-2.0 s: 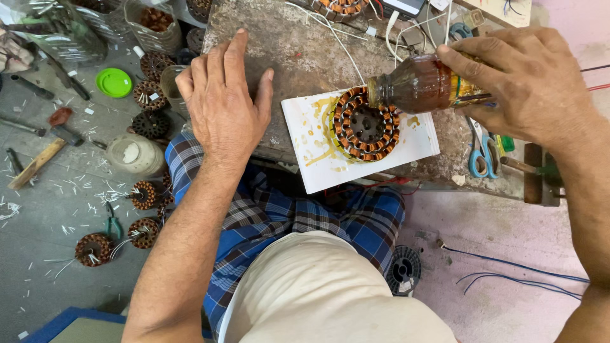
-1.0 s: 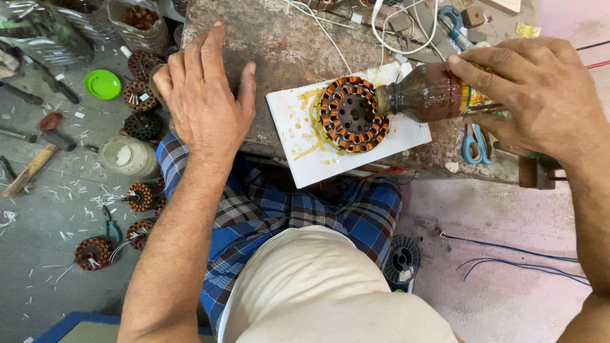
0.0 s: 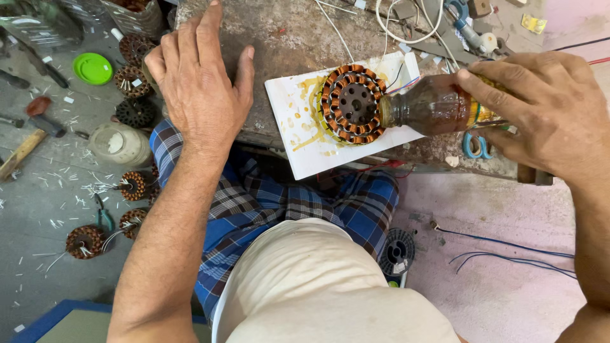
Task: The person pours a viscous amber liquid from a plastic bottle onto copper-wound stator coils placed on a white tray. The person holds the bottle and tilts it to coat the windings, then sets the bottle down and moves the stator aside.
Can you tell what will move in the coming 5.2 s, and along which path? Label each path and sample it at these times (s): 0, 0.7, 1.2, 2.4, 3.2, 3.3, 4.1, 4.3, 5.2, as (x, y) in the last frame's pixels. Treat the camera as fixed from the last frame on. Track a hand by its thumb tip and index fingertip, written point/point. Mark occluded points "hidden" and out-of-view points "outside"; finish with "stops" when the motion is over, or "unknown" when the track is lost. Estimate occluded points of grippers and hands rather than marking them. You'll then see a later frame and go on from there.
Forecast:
plastic bottle of amber varnish: (450, 103) (442, 112) (430, 114) (404, 100) (396, 80) (397, 76) (403, 68) (400, 75) (388, 78)
left hand: (242, 55)/(210, 11) (240, 57)/(207, 12) (239, 58)/(204, 13) (236, 58)/(199, 15) stops
right hand: (486, 130)/(462, 78) (476, 138)/(451, 86) (467, 135)/(439, 88) (437, 125)/(408, 74) (434, 104)/(400, 53) (437, 100)/(402, 49) (444, 99)/(410, 38) (441, 104)/(406, 46) (428, 99)/(391, 47)

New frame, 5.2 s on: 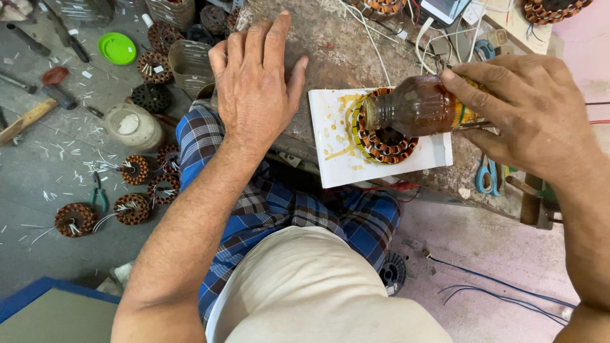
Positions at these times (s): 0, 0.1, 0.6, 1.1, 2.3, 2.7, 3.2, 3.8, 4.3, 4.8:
plastic bottle of amber varnish: (437, 105) (436, 100) (437, 101) (442, 90) (464, 85) (474, 87) (483, 100) (492, 114) (496, 123) (496, 135)
right hand: (469, 131)/(448, 78) (468, 127)/(449, 73) (467, 126)/(449, 72) (474, 117)/(454, 63) (487, 119)/(478, 56) (499, 122)/(492, 61) (509, 133)/(500, 72) (515, 146)/(511, 88) (516, 156)/(514, 100) (518, 169)/(514, 112)

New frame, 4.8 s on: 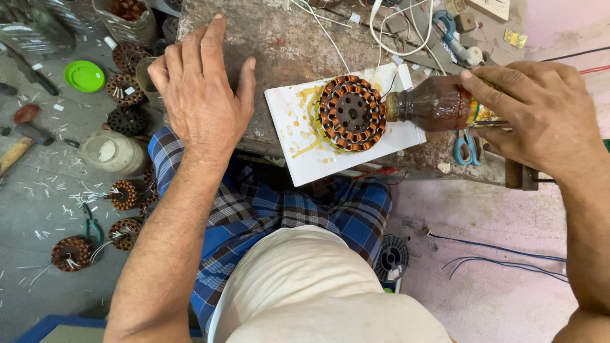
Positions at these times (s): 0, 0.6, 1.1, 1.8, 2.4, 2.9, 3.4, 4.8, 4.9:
plastic bottle of amber varnish: (454, 103) (451, 115) (449, 121) (441, 127) (433, 131) (420, 131) (415, 129) (393, 111) (394, 110)
right hand: (481, 133)/(465, 78) (481, 141)/(465, 90) (476, 147)/(459, 99) (473, 150)/(451, 106) (464, 154)/(441, 109) (453, 149)/(429, 109) (446, 143)/(419, 106) (430, 127)/(397, 86) (428, 129)/(396, 86)

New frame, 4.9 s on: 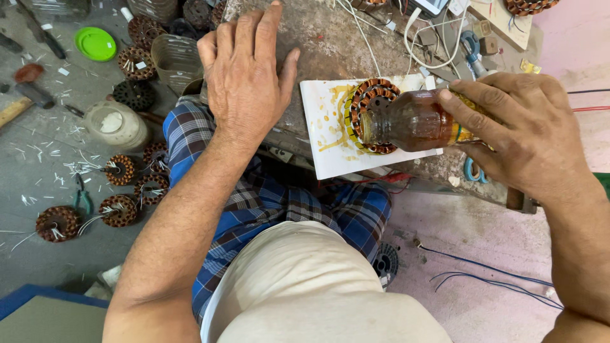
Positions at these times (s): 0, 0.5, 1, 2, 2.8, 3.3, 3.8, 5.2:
plastic bottle of amber varnish: (433, 120) (428, 111) (430, 98) (430, 87) (468, 86) (510, 130) (497, 152) (499, 150)
left hand: (291, 56)/(270, 9) (291, 55)/(271, 10) (291, 56)/(271, 8) (294, 57)/(273, 6) (301, 58)/(282, 5) (314, 77)/(288, 16) (394, 191)/(423, 92) (382, 185)/(450, 88)
right hand: (461, 143)/(443, 96) (455, 136)/(438, 85) (454, 128)/(436, 75) (456, 115)/(438, 61) (459, 132)/(509, 50) (464, 157)/(545, 146) (459, 165)/(514, 173) (457, 165)/(508, 166)

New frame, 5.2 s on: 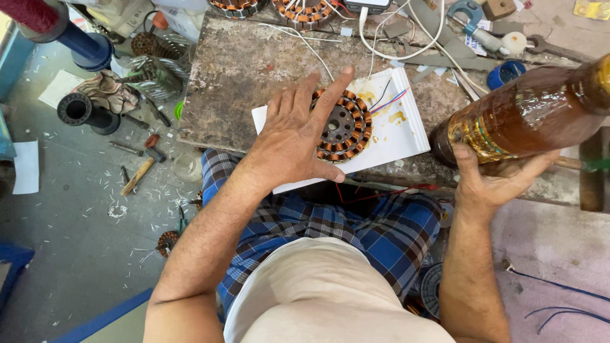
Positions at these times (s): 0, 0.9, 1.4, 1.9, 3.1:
plastic bottle of amber varnish: (522, 116) (525, 113) (516, 114) (506, 114) (488, 128)
copper-wound stator with yellow rim: (334, 125) (339, 119) outside outside outside
left hand: (342, 186)/(347, 74) (348, 166)/(366, 63) outside outside outside
right hand: (459, 148)/(557, 134) (456, 147)/(546, 128) (455, 146)/(551, 118) (456, 150)/(555, 115) (450, 149)/(545, 120)

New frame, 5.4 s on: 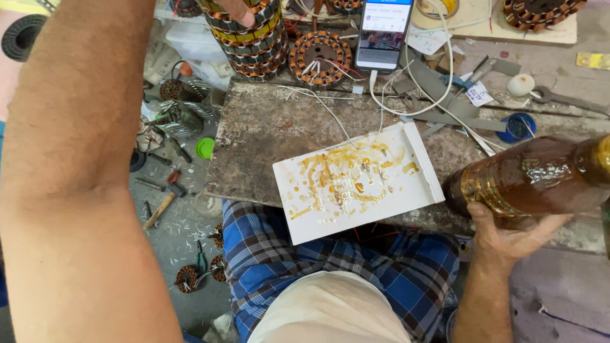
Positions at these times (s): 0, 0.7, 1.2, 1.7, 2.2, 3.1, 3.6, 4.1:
plastic bottle of amber varnish: (534, 178) (539, 192) (541, 201) (507, 238) (468, 237) (425, 207) (424, 201) (420, 200)
copper-wound stator with white leads: (232, 5) (329, 137) (345, 197) (345, 211) (339, 204) (326, 197) (321, 195) (319, 196)
left hand: (248, 56)/(230, 30) (333, 200)/(367, 87) (345, 236)/(381, 155) (318, 248)/(392, 182) (324, 228)/(357, 169) (323, 192)/(324, 181) stops
right hand: (471, 208)/(571, 188) (482, 225)/(567, 201) (486, 234)/(575, 205) (495, 275)/(540, 214) (472, 269)/(488, 212) (447, 248)/(421, 186) (458, 245)/(422, 183) (454, 242)/(415, 181)

